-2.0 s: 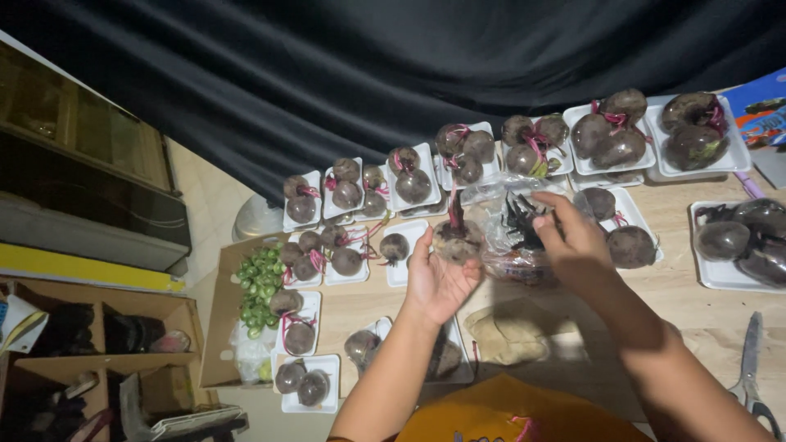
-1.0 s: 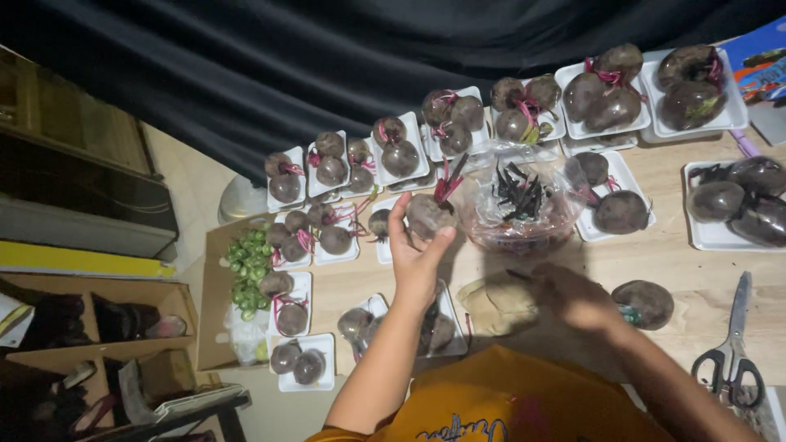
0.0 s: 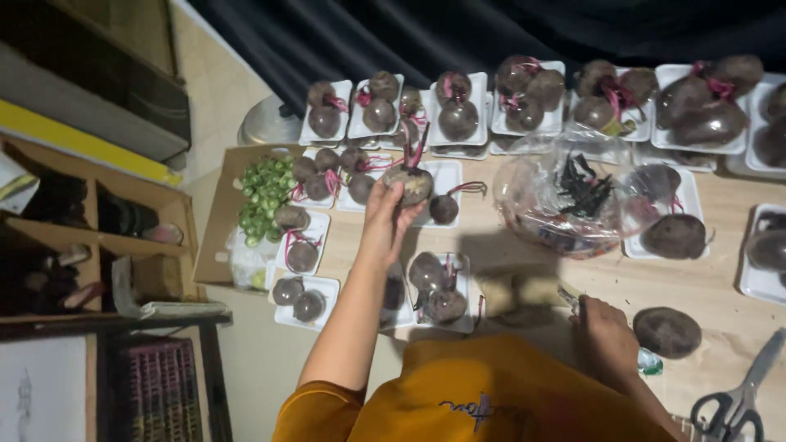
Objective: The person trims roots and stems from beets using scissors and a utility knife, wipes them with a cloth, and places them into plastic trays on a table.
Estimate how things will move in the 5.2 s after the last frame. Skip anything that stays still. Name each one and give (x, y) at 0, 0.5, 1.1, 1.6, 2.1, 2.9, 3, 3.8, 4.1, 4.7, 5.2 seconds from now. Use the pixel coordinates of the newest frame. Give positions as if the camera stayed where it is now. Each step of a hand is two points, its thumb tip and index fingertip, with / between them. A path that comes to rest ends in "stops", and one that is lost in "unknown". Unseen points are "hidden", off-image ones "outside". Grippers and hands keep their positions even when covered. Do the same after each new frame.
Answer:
beet with short red stems: (408, 184) (399, 184) (427, 174) (458, 196) (499, 205) (577, 237) (591, 240) (630, 210) (588, 217) (619, 228) (602, 243)
green utility knife: (608, 331) (576, 323) (558, 318) (590, 322) (634, 365) stops
beige cloth: (521, 296) (521, 296) (521, 296) (521, 296) (530, 281) (623, 259) (614, 284) (619, 251) (629, 235) (627, 256) (646, 257)
left hand: (401, 186)/(399, 176) (412, 196)/(390, 166) (420, 183)/(449, 164) (450, 218)/(444, 187) (497, 229)/(483, 197) (601, 270)/(575, 208) (597, 279)/(580, 212) (596, 251)/(577, 208) (608, 247)/(575, 193) (604, 254)/(550, 185) (593, 276)/(575, 207)
right hand: (575, 323)/(585, 307) (580, 326)/(591, 308) (597, 338)/(603, 319) (588, 327)/(585, 309) (545, 292)/(549, 264) (656, 214)/(627, 198) (676, 206)/(644, 205) (687, 210)/(655, 181) (654, 227)/(658, 209) (718, 219)/(654, 188) (706, 218)/(665, 215)

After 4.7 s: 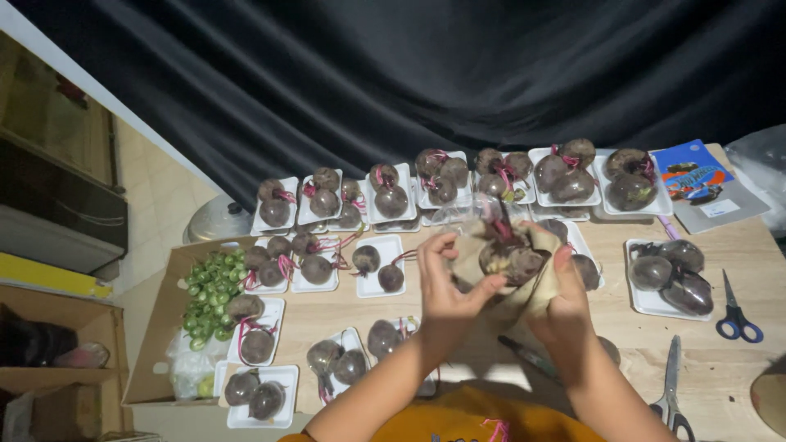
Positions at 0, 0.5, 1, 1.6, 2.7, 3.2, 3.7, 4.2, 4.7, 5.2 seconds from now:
beet with short red stems: (511, 259) (506, 274) (490, 272) (494, 269) (495, 266) (480, 277) (503, 283) (484, 272) (491, 281) (487, 278)
beige cloth: (523, 280) (539, 280) (521, 278) (526, 277) (534, 276) (520, 283) (541, 278) (528, 272) stops
left hand: (506, 280)/(460, 236) (504, 299)/(483, 251) (508, 299)/(463, 237) (504, 297)/(471, 253) (503, 299)/(471, 247) (502, 310)/(465, 249) (500, 312)/(472, 254) (501, 298)/(471, 250) (508, 314)/(473, 253) (507, 309)/(480, 258)
right hand: (566, 242)/(525, 228) (564, 244)/(541, 247) (523, 251)/(517, 250) (526, 258)/(530, 241) (525, 259)/(528, 240) (509, 273)/(503, 247) (528, 254)/(530, 243) (541, 253)/(531, 234) (520, 254)/(520, 240) (516, 264)/(511, 244)

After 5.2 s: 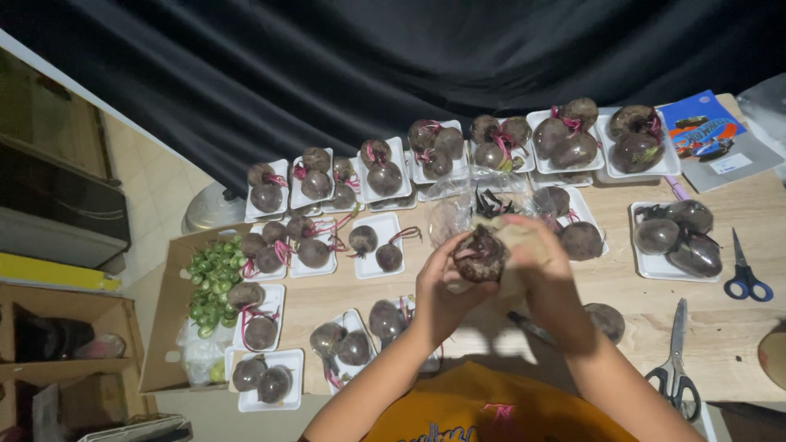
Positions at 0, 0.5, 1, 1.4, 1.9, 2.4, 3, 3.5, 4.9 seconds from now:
beet with short red stems: (480, 258) (475, 258) (476, 250) (470, 258) (480, 277) (426, 311) (375, 308) (419, 282) (387, 223)
beige cloth: (518, 252) (522, 265) (519, 263) (523, 259) (536, 270) (507, 300) (490, 325) stops
left hand: (503, 288)/(473, 237) (491, 287)/(465, 241) (480, 268)/(463, 233) (475, 273)/(466, 243) (494, 298)/(459, 264) (431, 344)/(411, 280) (347, 351)/(343, 297) (356, 314)/(376, 318) (252, 431)/(260, 424)
right hand: (510, 242)/(504, 220) (549, 228)/(502, 217) (504, 247)/(506, 218) (531, 233)/(517, 223) (512, 253)/(514, 257) (463, 296)/(456, 295) (376, 295)/(363, 302) (428, 278)/(395, 294) (382, 237)/(377, 210)

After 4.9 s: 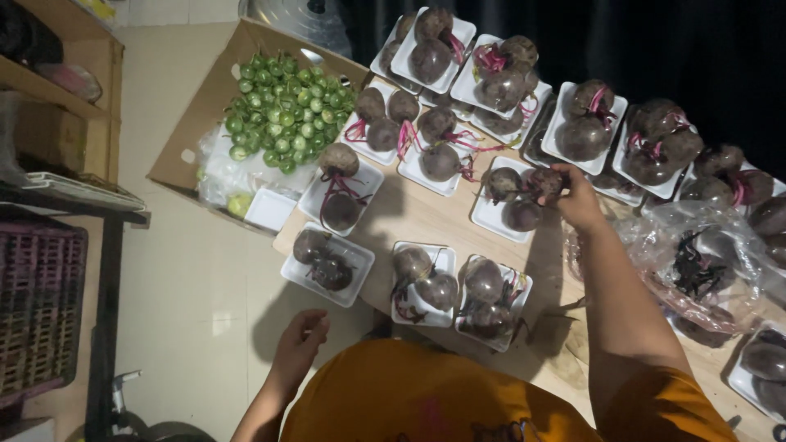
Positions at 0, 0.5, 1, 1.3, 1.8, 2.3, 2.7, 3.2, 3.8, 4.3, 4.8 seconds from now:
green utility knife: (631, 391) (631, 391) (631, 391) (631, 391) (631, 391) (631, 391) (636, 398) (637, 379) (639, 399) (646, 401) (546, 353)
wrapped white tray of two beets: (424, 284) (424, 284) (424, 284) (424, 284) (432, 286) (429, 270) (441, 272) (434, 272) stops
left hand: (325, 324)/(327, 316) (324, 319)/(326, 311) (338, 311)/(338, 301) (385, 293)/(377, 277) (437, 282)/(420, 249) (435, 264)/(434, 232) (456, 268)/(446, 224) (421, 281)/(413, 252) (453, 317)/(460, 293) (525, 355)/(530, 288) (508, 350)/(518, 287)
right hand: (538, 201)/(551, 168) (539, 210)/(539, 173) (571, 212)/(564, 188) (535, 296)/(541, 284) (504, 329)/(519, 317) (530, 345)/(538, 330) (589, 383)/(600, 359) (617, 384)/(650, 368) (607, 370)/(618, 350) (637, 414)/(650, 404) (559, 375)/(553, 355)

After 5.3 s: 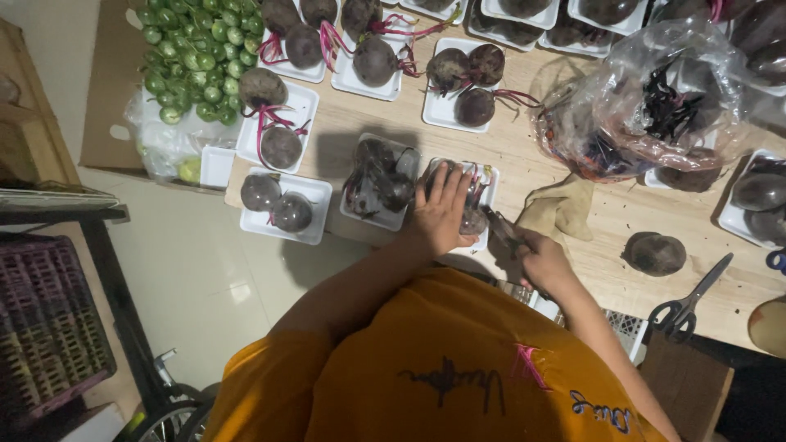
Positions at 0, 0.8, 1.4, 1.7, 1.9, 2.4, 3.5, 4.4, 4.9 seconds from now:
green utility knife: (510, 237) (579, 248) stops
left hand: (473, 240)/(469, 174) (472, 241)/(485, 213) (475, 245)/(473, 206) (475, 243)/(470, 216) (459, 240)/(456, 230) (424, 208)/(415, 199) (437, 209)/(430, 200) (429, 221)/(427, 213) (440, 231)/(433, 246)
right hand: (523, 246)/(517, 231) (524, 235)/(516, 219) (488, 235)/(493, 232) (483, 242)/(489, 235) (482, 237)/(489, 233) (504, 225)/(506, 223) (515, 238)/(516, 234) (508, 239)/(519, 233) (498, 248)/(501, 239)

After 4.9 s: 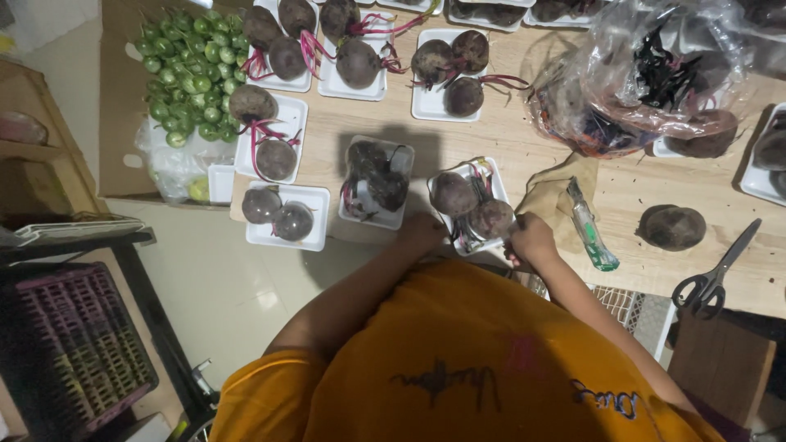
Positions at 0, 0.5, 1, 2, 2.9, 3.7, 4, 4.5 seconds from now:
wrapped white tray of sprouting beets: (470, 205) (477, 207) (484, 200) (476, 187) (471, 193) (494, 207) (495, 209) (487, 214)
left hand: (445, 225)/(439, 240) (455, 236)/(451, 229) (463, 235)/(459, 225) (462, 231)/(453, 231) (454, 238)/(446, 245) (471, 185)/(462, 169) (487, 190)/(479, 177) (454, 153)/(447, 151)
right hand: (505, 236)/(509, 226) (516, 219)/(514, 214) (542, 212)/(523, 213) (510, 217)/(510, 206) (499, 228)/(500, 214) (524, 231)/(522, 216) stops

